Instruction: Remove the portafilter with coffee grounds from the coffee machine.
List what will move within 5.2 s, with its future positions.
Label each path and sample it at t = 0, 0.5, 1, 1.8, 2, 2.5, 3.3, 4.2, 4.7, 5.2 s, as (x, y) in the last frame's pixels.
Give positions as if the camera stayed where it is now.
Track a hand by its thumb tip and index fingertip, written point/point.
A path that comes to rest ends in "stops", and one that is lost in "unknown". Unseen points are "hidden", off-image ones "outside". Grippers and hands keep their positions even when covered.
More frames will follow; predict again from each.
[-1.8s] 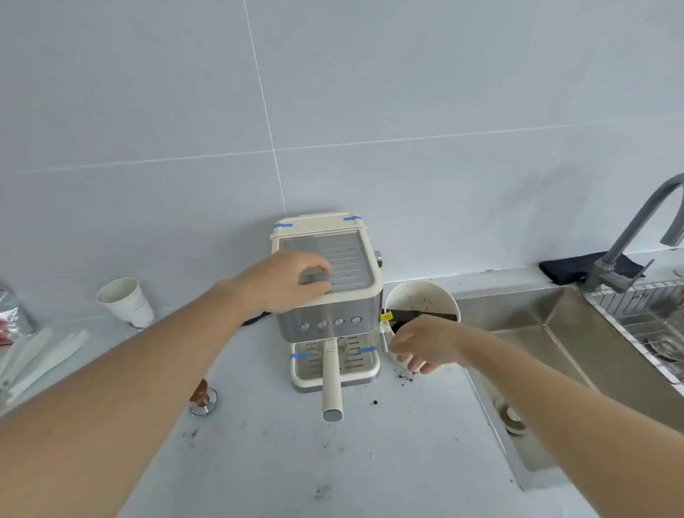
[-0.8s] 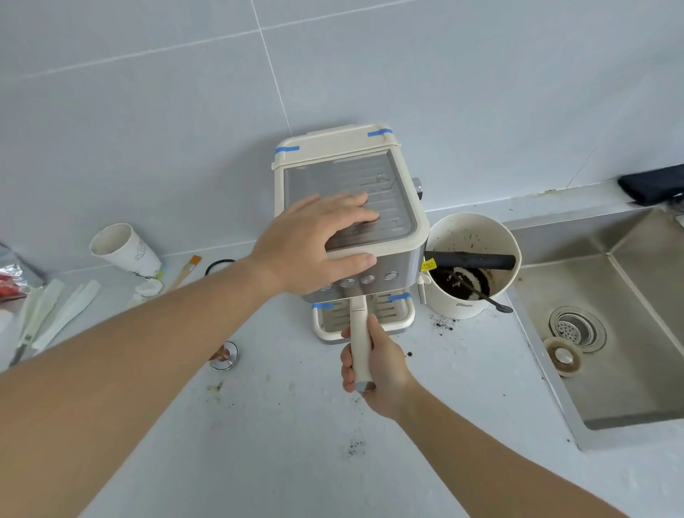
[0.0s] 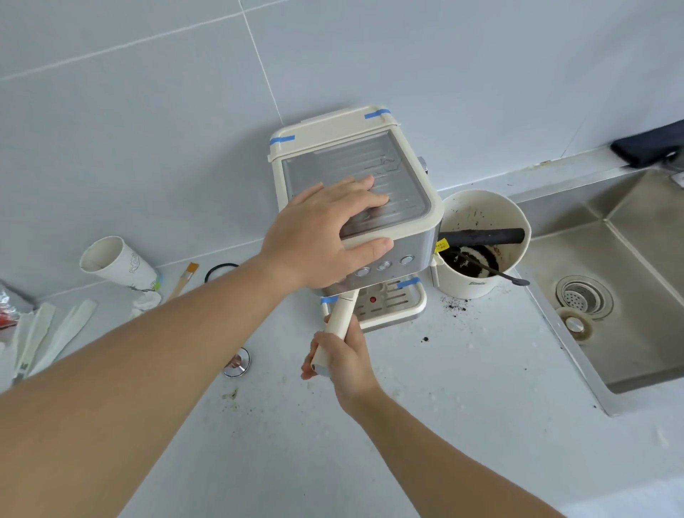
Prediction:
portafilter with cream handle: (340, 316) (317, 312) (328, 314) (390, 376) (425, 380) (533, 376) (617, 231) (563, 218) (551, 215) (543, 227)
left hand: (387, 238)/(386, 195) (387, 239)/(387, 194) (387, 239)/(387, 193) (385, 239)/(386, 189) (385, 239)/(384, 188) (386, 225)/(377, 179) (410, 193)/(385, 165) (414, 190)/(381, 167) stops
right hand: (317, 335)/(322, 324) (288, 325)/(304, 308) (290, 336)/(305, 322) (372, 427)/(372, 403) (418, 440)/(411, 413) (567, 443)/(516, 416) (618, 247)/(572, 255) (570, 254)/(551, 239) (567, 250)/(551, 220) (558, 255)/(546, 225)

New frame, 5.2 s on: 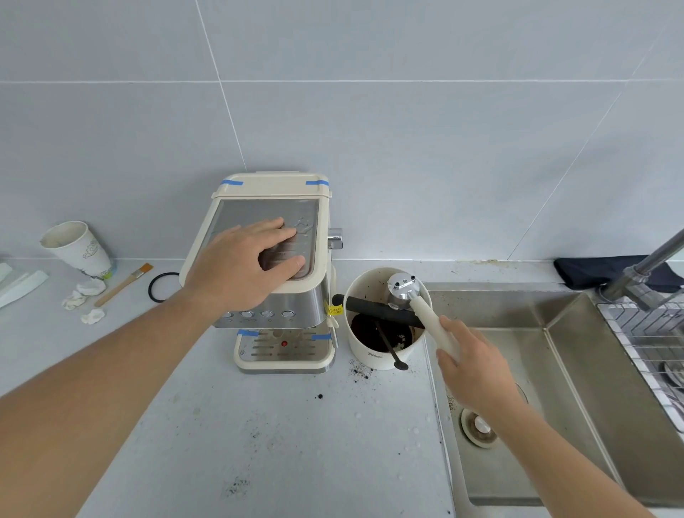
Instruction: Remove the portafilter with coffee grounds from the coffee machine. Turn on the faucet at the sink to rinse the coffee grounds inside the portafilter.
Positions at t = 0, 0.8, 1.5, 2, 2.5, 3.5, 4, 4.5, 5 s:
portafilter with cream handle: (429, 318) (428, 316) (427, 313) (427, 320) (432, 320) (427, 353) (531, 357) (656, 349) outside
left hand: (301, 256)/(295, 228) (300, 256)/(295, 226) (299, 256)/(295, 228) (299, 255)/(294, 227) (299, 256)/(295, 229) (323, 284)/(333, 291) (484, 330)/(489, 347) (647, 324)/(659, 344) outside
right hand: (442, 348)/(441, 317) (439, 349)/(439, 316) (438, 348)/(440, 317) (438, 353)/(439, 322) (437, 350)/(437, 328) (428, 386)/(403, 375) (532, 399)/(503, 379) (679, 396)/(645, 378) outside

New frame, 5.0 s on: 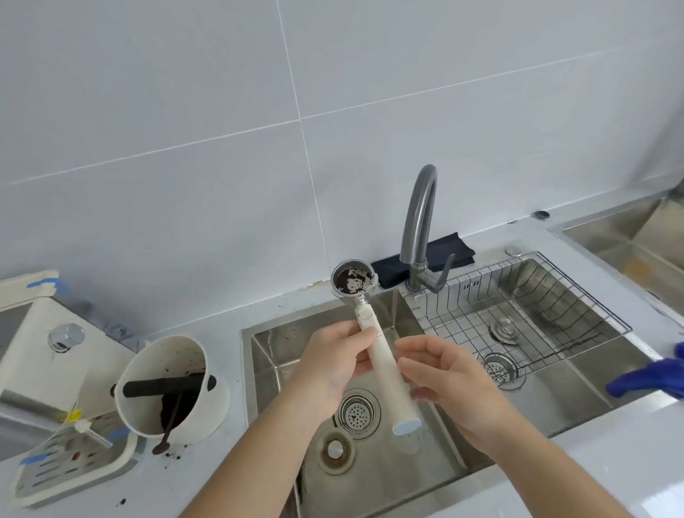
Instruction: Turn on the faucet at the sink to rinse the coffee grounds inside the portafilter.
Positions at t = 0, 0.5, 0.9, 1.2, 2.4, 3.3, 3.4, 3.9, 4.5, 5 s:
portafilter with cream handle: (375, 342) (393, 341) (402, 349) (404, 350) (399, 342) (381, 332) (383, 328) (401, 329) (398, 344) (377, 344)
left hand: (375, 331)/(384, 335) (393, 333)/(400, 334) (403, 345)/(415, 340) (405, 346)/(417, 337) (404, 334)/(412, 337) (382, 329)/(393, 308) (383, 327)/(396, 306) (403, 325)/(414, 318) (403, 338)/(411, 333) (381, 339)/(389, 324)
right hand: (397, 367)/(393, 353) (473, 265)/(470, 255) (455, 256)/(452, 253) (452, 256)/(451, 259) (458, 260)/(458, 258) stops

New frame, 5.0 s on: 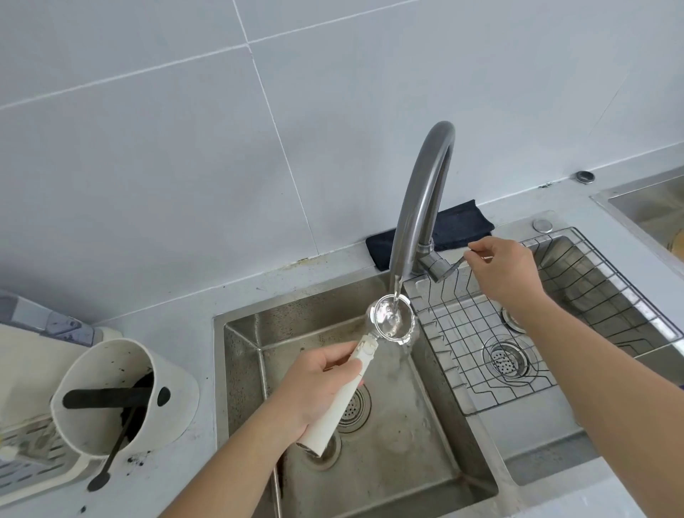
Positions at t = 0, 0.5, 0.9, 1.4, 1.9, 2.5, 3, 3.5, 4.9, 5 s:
portafilter with cream handle: (357, 368) (366, 348) (390, 325) (395, 305) (394, 298) (402, 325) (392, 356) (366, 363) (380, 355) (380, 350)
left hand: (363, 361)/(374, 342) (373, 341)/(383, 338) (393, 320)/(402, 311) (396, 296)/(411, 300) (399, 292)/(406, 288) (405, 311)/(415, 319) (397, 343)/(407, 348) (374, 354)/(392, 359) (383, 347)/(401, 335) (383, 341)/(401, 337)

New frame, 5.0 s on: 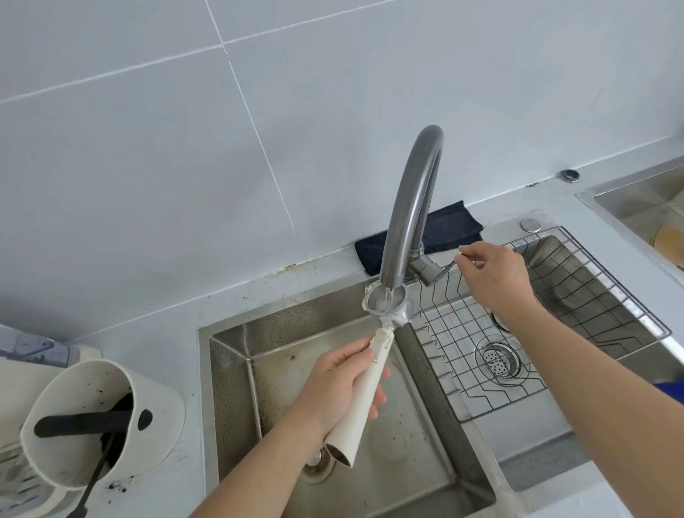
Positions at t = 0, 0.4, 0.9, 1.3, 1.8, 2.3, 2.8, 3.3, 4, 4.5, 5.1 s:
portafilter with cream handle: (373, 363) (377, 324) (390, 325) (366, 383) (337, 380) (326, 355) (349, 362) (320, 358) (304, 362) (306, 371) (291, 402)
left hand: (375, 353)/(394, 349) (379, 311)/(393, 316) (391, 311)/(400, 316) (374, 369)/(384, 361) (346, 373)/(361, 346) (335, 365)/(341, 327) (356, 366)/(365, 330) (329, 368)/(332, 334) (310, 358)/(314, 333) (310, 362)/(313, 342) (296, 386)/(296, 365)
right hand: (460, 254)/(461, 248) (461, 254)/(461, 248) (461, 254)/(461, 248) (461, 253)/(460, 248) (461, 254)/(461, 248) (461, 253)/(461, 247) (462, 253)/(461, 248) (462, 252)/(461, 248) (460, 261)/(465, 251) (467, 250)/(462, 255) (465, 233)/(452, 246)

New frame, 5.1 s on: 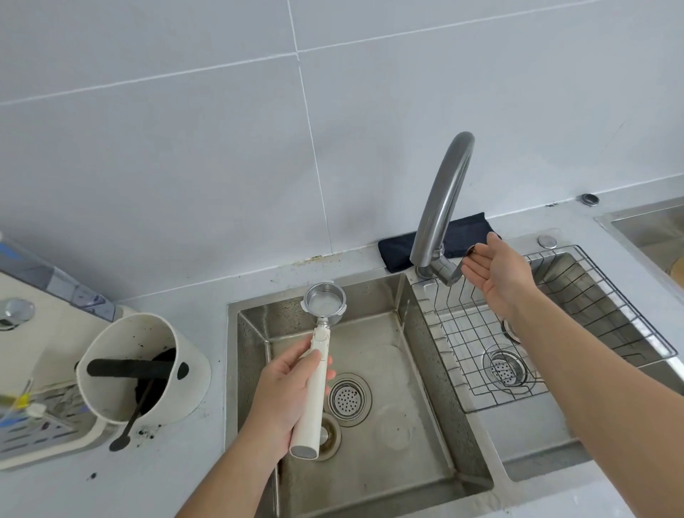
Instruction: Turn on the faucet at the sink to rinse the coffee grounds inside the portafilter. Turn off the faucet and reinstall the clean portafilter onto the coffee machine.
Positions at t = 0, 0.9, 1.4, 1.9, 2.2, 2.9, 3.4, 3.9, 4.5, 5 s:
portafilter with cream handle: (316, 365) (311, 383) (304, 386) (266, 402) (231, 415) (76, 487) outside outside outside outside
left hand: (323, 352)/(323, 335) (316, 369)/(318, 350) (308, 373)/(310, 350) (269, 385)/(277, 365) (234, 397)/(243, 373) (85, 460)/(105, 429) outside outside outside outside
right hand: (485, 237)/(472, 249) (461, 256)/(452, 261) (366, 357)/(359, 361) (261, 437)/(257, 432) (211, 466)/(217, 445) outside outside outside outside outside

